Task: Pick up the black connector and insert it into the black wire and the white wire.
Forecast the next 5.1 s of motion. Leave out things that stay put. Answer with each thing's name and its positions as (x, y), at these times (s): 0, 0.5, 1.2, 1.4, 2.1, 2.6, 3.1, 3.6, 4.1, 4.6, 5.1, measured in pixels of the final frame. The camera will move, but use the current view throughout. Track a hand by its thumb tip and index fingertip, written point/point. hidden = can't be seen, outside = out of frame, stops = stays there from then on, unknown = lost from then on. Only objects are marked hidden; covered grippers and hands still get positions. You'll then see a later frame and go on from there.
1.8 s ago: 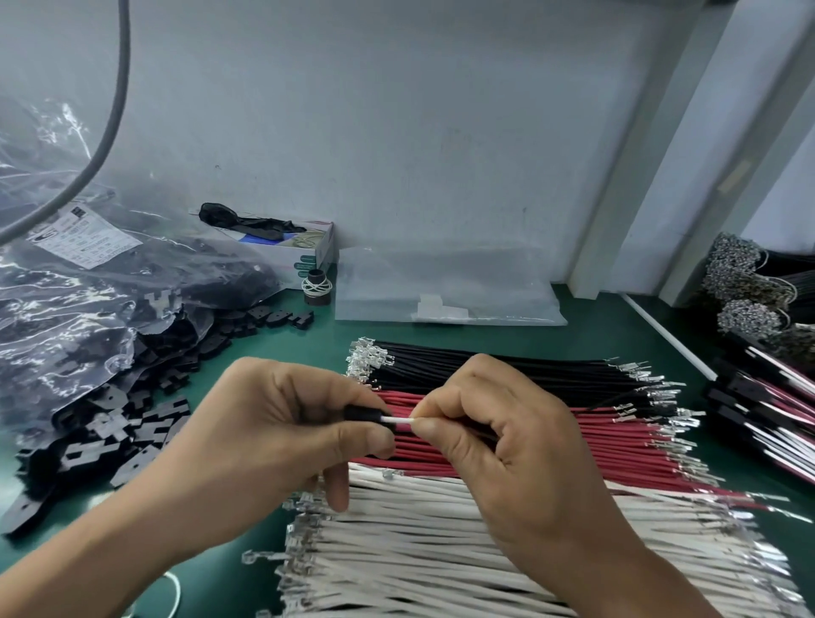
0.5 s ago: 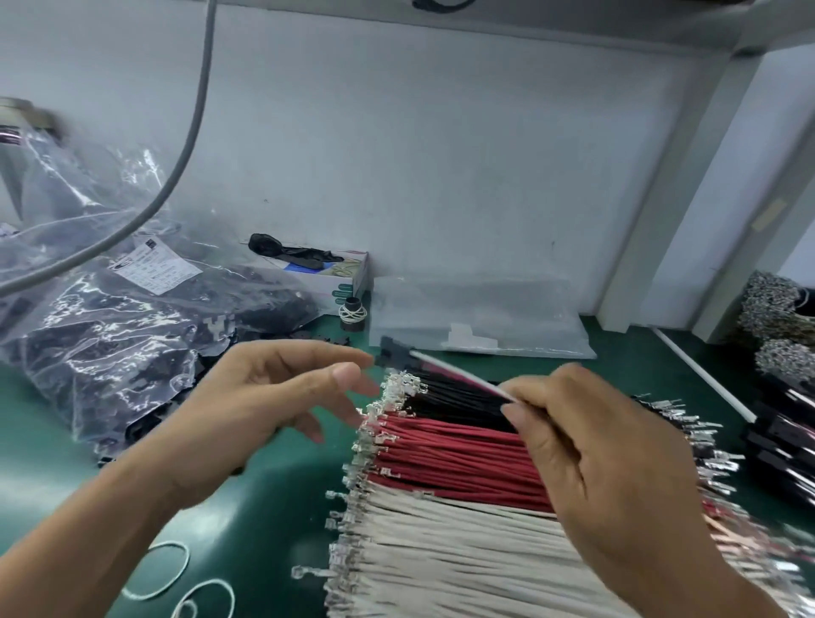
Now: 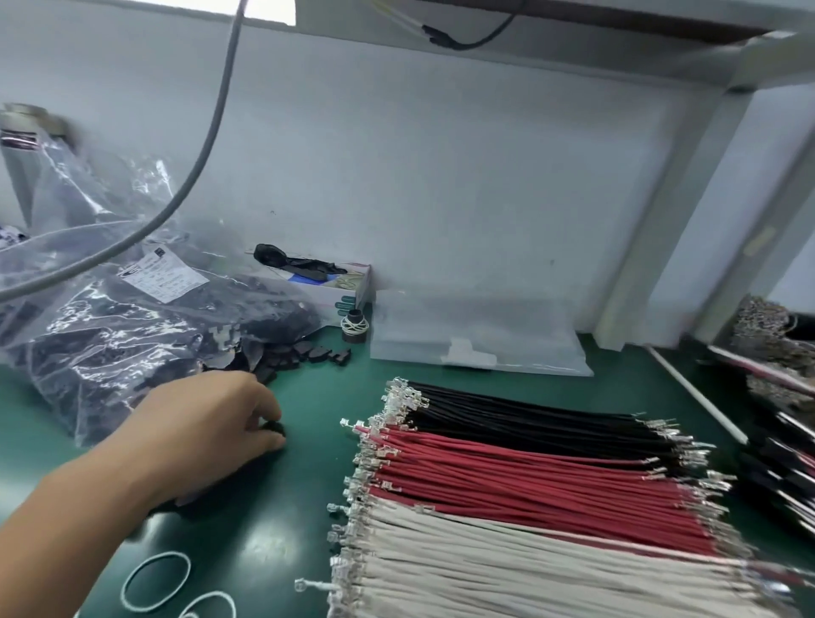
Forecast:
black connector: hidden hidden (355, 398) (355, 400) (398, 435) (397, 442) (406, 459) (406, 447) (371, 405) (385, 409) (400, 424)
black wire: hidden hidden hidden (566, 397) (561, 458) (561, 462) (605, 494) (589, 494) (581, 470) (599, 475) hidden

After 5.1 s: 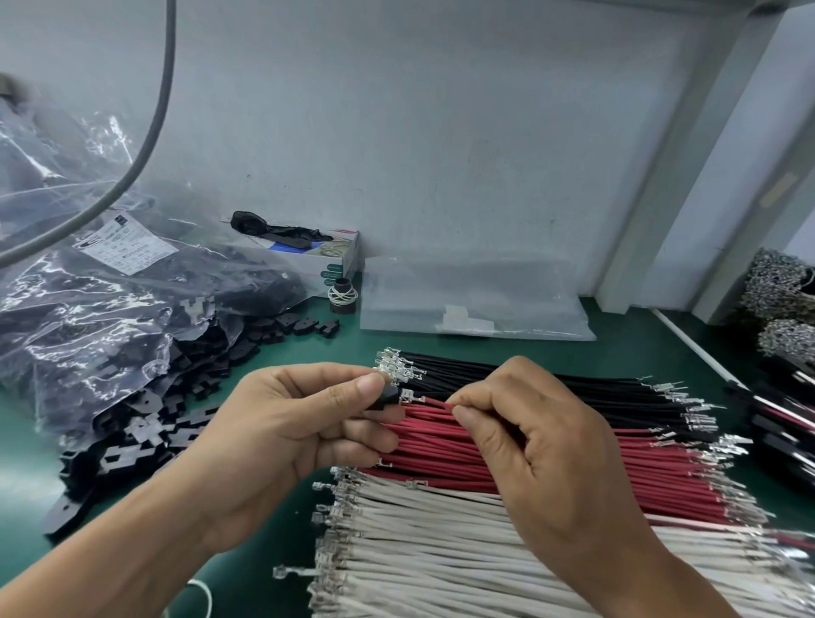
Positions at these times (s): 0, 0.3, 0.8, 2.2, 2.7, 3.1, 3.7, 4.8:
black connector: (383, 396) (381, 398) (396, 397) (370, 401) (372, 399) (373, 397) (381, 418) (380, 313)
red wire: (573, 429) (618, 434) (608, 460) (580, 446) (583, 446) hidden hidden (561, 386)
white wire: hidden hidden hidden (561, 486) (604, 462) (623, 457) (621, 487) (568, 392)
left hand: (385, 391)/(389, 391) (378, 393)/(386, 398) (417, 432)/(410, 381) (383, 422)/(384, 396) (382, 421)/(385, 398) (386, 421)/(386, 398) (403, 438)/(405, 418) (285, 343)/(283, 330)
right hand: (462, 401)/(450, 411) (459, 402)/(455, 410) (448, 407)/(443, 416) (445, 446)/(436, 450) (466, 409)/(461, 425) (469, 414)/(468, 423) (450, 411)/(444, 428) (517, 367)/(503, 350)

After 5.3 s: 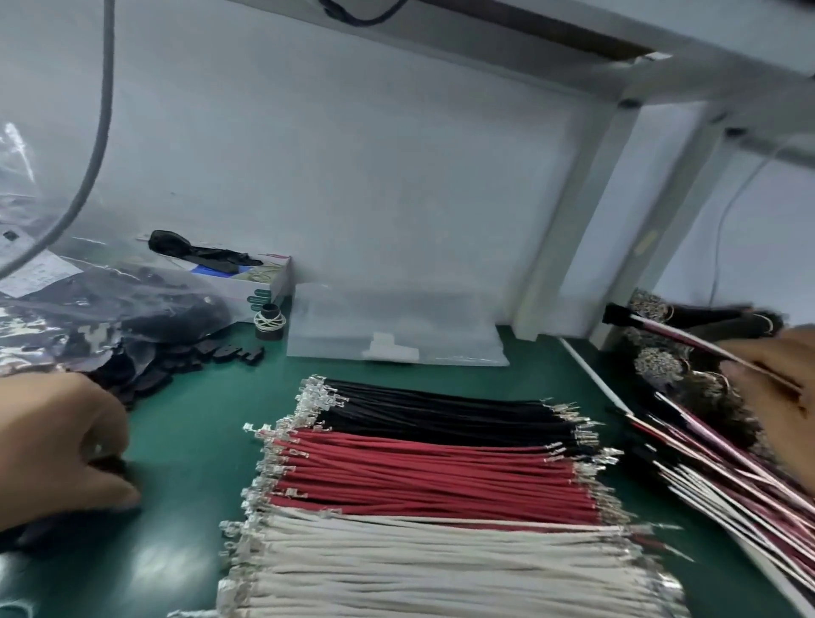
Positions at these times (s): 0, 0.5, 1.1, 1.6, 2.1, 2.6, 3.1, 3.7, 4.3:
black connector: hidden (132, 451) (186, 396) (198, 405) (251, 408) (295, 442) (296, 449) stops
black wire: hidden hidden hidden (489, 354) (471, 435) (474, 456) (474, 462) (475, 472) (476, 476)

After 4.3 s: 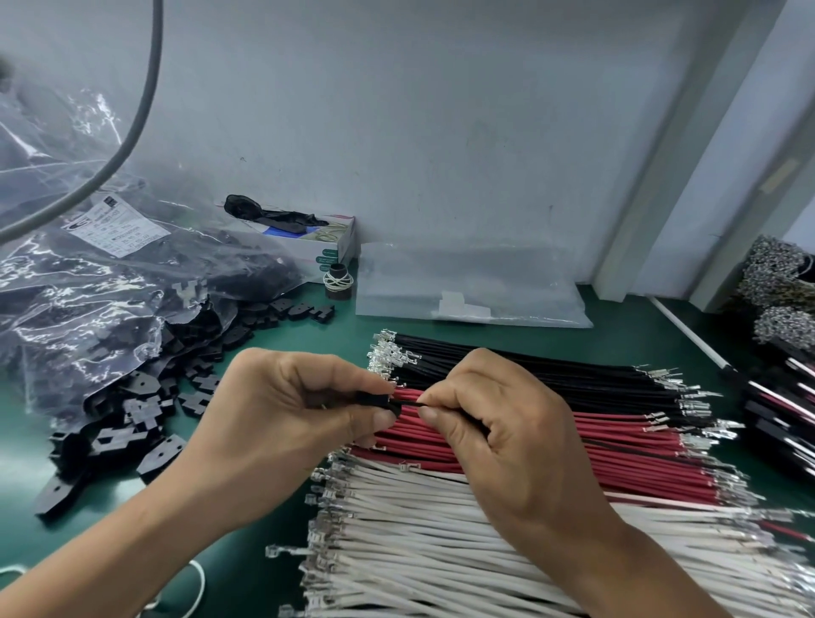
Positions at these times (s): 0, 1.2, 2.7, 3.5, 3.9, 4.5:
black connector: (377, 403) (333, 357) (378, 397) (376, 397) (366, 389) (363, 381)
black wire: (573, 440) (556, 393) hidden hidden (564, 443) hidden
red wire: hidden (531, 413) (596, 418) (596, 433) (571, 431) (591, 443)
white wire: hidden hidden hidden hidden (521, 523) (571, 463)
left hand: (389, 425)/(392, 388) (351, 367)/(349, 339) (378, 384)/(386, 397) (390, 424)/(392, 386) (387, 407)/(385, 374) (372, 409)/(378, 369)
right hand: (427, 399)/(426, 406) (439, 405)/(430, 403) (434, 388)/(430, 390) (432, 403)/(434, 408) (400, 515)/(386, 483) (449, 398)/(435, 411)

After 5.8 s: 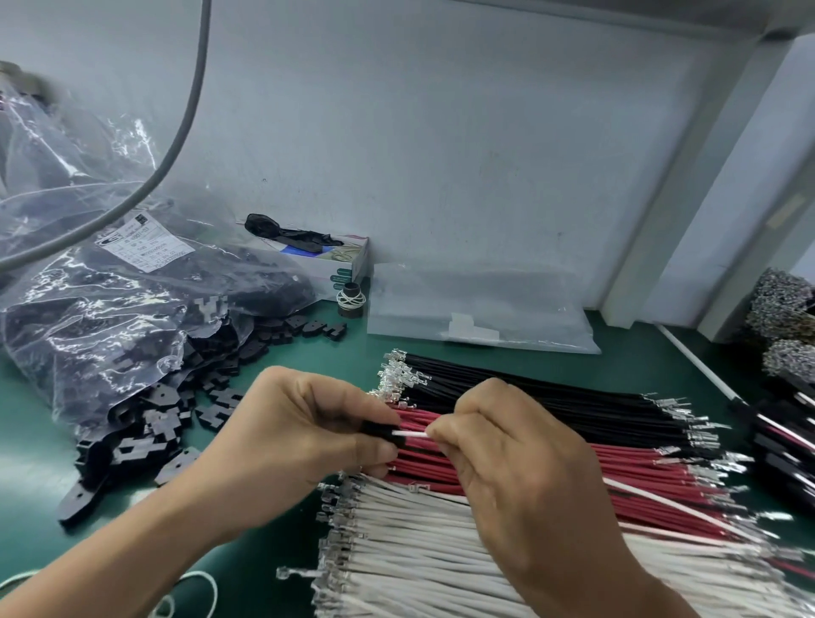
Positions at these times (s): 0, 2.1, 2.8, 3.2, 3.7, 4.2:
black connector: hidden hidden (311, 362) (328, 366) (350, 385) (376, 402)
black wire: hidden hidden (541, 374) (575, 323) (574, 407) (577, 428)

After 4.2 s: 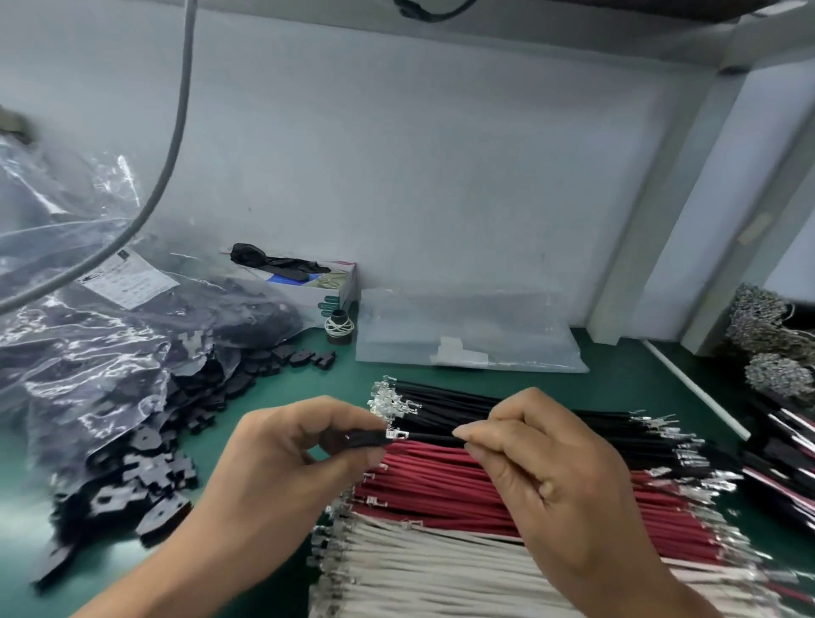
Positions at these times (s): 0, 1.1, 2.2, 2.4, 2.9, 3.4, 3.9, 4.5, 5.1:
black connector: (364, 438) (381, 464) (355, 423) (353, 422) (375, 423) (378, 431) (380, 453) (380, 451) (367, 437)
black wire: (567, 459) (588, 494) (548, 445) (544, 442) hidden hidden hidden hidden (567, 490)
red wire: hidden hidden hidden (542, 501) (562, 475) (569, 485) (591, 499) (591, 507) (580, 489)
left hand: (380, 461)/(385, 433) (393, 478)/(405, 459) (369, 445)/(371, 404) (368, 440)/(370, 404) (375, 435)/(380, 419) (368, 437)/(387, 427) (383, 440)/(398, 443) (395, 473)/(398, 457) (381, 453)/(385, 437)
right hand: (477, 432)/(459, 427) (438, 465)/(436, 470) (412, 509)/(413, 482) (420, 492)/(423, 493) (454, 447)/(434, 434) (449, 444)/(432, 435) (436, 449)/(425, 437) (441, 444)/(439, 453) (387, 582)/(395, 541)

